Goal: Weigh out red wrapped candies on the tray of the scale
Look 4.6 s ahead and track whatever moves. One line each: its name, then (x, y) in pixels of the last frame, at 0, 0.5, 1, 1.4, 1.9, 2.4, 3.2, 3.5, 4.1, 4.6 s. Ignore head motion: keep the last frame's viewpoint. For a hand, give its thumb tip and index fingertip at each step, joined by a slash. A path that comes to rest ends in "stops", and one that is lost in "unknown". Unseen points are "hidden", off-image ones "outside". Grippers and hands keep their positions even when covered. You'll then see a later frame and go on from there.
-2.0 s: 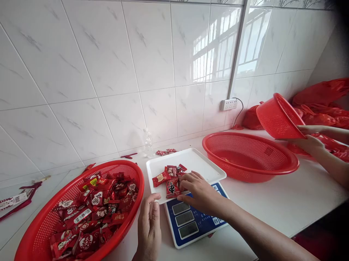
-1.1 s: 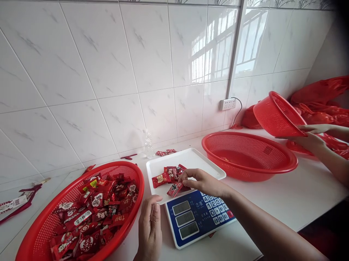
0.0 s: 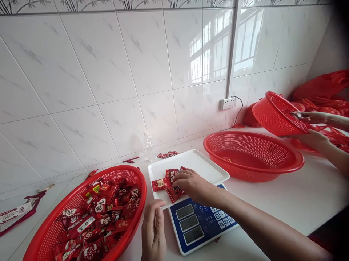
first bunch of dark red wrapped candies: (173, 185) (173, 178) (174, 185) (174, 187) hidden hidden (176, 190) (177, 188) (188, 179) (249, 163)
right hand: (181, 188)/(170, 188) (163, 200)/(157, 190) (171, 187)/(167, 180) (178, 179)/(176, 173) (161, 198)/(155, 185) (166, 202)/(165, 191) (170, 182)/(167, 175) (175, 196)/(171, 183) (191, 180)/(184, 174) (247, 165)/(244, 158)

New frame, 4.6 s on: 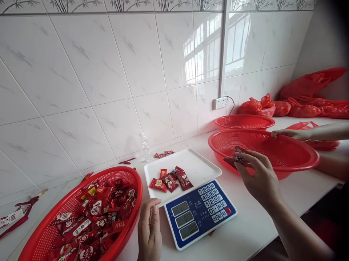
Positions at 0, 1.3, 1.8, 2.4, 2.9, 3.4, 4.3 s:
second bunch of dark red wrapped candies: (178, 179) (174, 177) (200, 158) hidden hidden hidden hidden
small bunch of red and gold candies: (159, 183) (159, 183) (159, 183) (159, 183) (160, 185) (162, 175) hidden
left hand: (155, 206)/(160, 202) (155, 206)/(161, 202) (156, 207)/(161, 202) (156, 208)/(162, 203) (151, 208)/(158, 206) (151, 208)/(159, 210) (155, 211)/(162, 209)
right hand: (236, 161)/(234, 154) (176, 180)/(171, 170) (198, 160)/(196, 154) (221, 153)/(221, 147) (158, 197)/(152, 179) (166, 179)/(162, 176) (185, 180)/(180, 168)

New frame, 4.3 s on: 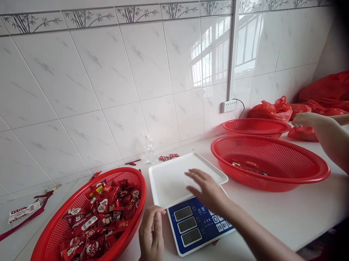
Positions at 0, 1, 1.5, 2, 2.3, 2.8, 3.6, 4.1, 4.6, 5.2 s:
handful of red wrapped candies: hidden hidden hidden (119, 201) (120, 191) (148, 175) (175, 184) (175, 185) (175, 188) (175, 188)
left hand: (158, 213)/(165, 211) (132, 226)/(138, 199) (134, 225)/(139, 216) (126, 203)/(123, 202) (127, 196)/(123, 194) (150, 177)/(149, 175) (177, 192)/(173, 175) (174, 190)/(171, 181) (131, 204)/(130, 203) (137, 224)/(136, 221)
right hand: (189, 184)/(184, 172) (177, 206)/(171, 204) (176, 207)/(172, 205) (177, 207)/(172, 206) (177, 206)/(173, 206) (182, 196)/(178, 191) (184, 191)/(179, 185) (185, 189)/(181, 184) (182, 196)/(178, 192) (182, 197)/(179, 194)

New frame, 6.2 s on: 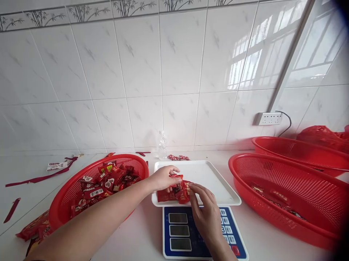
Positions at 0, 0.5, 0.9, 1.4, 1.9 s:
orange-red candy with gold lettering: (176, 177) (158, 184) (167, 215) hidden hidden
left hand: (183, 180)/(180, 174) (162, 190)/(164, 168) (166, 216)/(165, 188) (159, 205)/(157, 190) (163, 203)/(164, 191)
right hand: (191, 192)/(187, 186) (191, 198)/(186, 191) (175, 218)/(169, 215) (197, 189)/(196, 189) (180, 197)/(178, 198)

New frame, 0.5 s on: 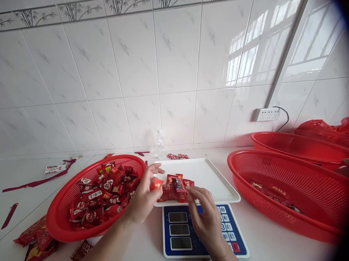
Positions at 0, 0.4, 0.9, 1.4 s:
orange-red candy with gold lettering: (156, 184) (166, 216) hidden hidden
left hand: (161, 190)/(162, 168) (165, 217)/(163, 189) (158, 205)/(156, 191) (162, 203)/(162, 191)
right hand: (190, 198)/(185, 191) (173, 219)/(168, 216) (196, 188)/(195, 188) (179, 197)/(177, 198)

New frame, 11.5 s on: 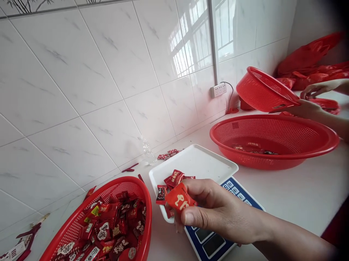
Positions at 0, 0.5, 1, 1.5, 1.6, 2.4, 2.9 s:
orange-red candy with gold lettering: (179, 199) (180, 195) (186, 180) (168, 187) (163, 187) (174, 185) (170, 185)
right hand: (181, 218)/(178, 220) (185, 208)/(181, 221) (185, 185)/(196, 200) (170, 186)/(182, 201) (170, 186)/(178, 203) (177, 175)/(185, 187) (177, 182)/(185, 194)

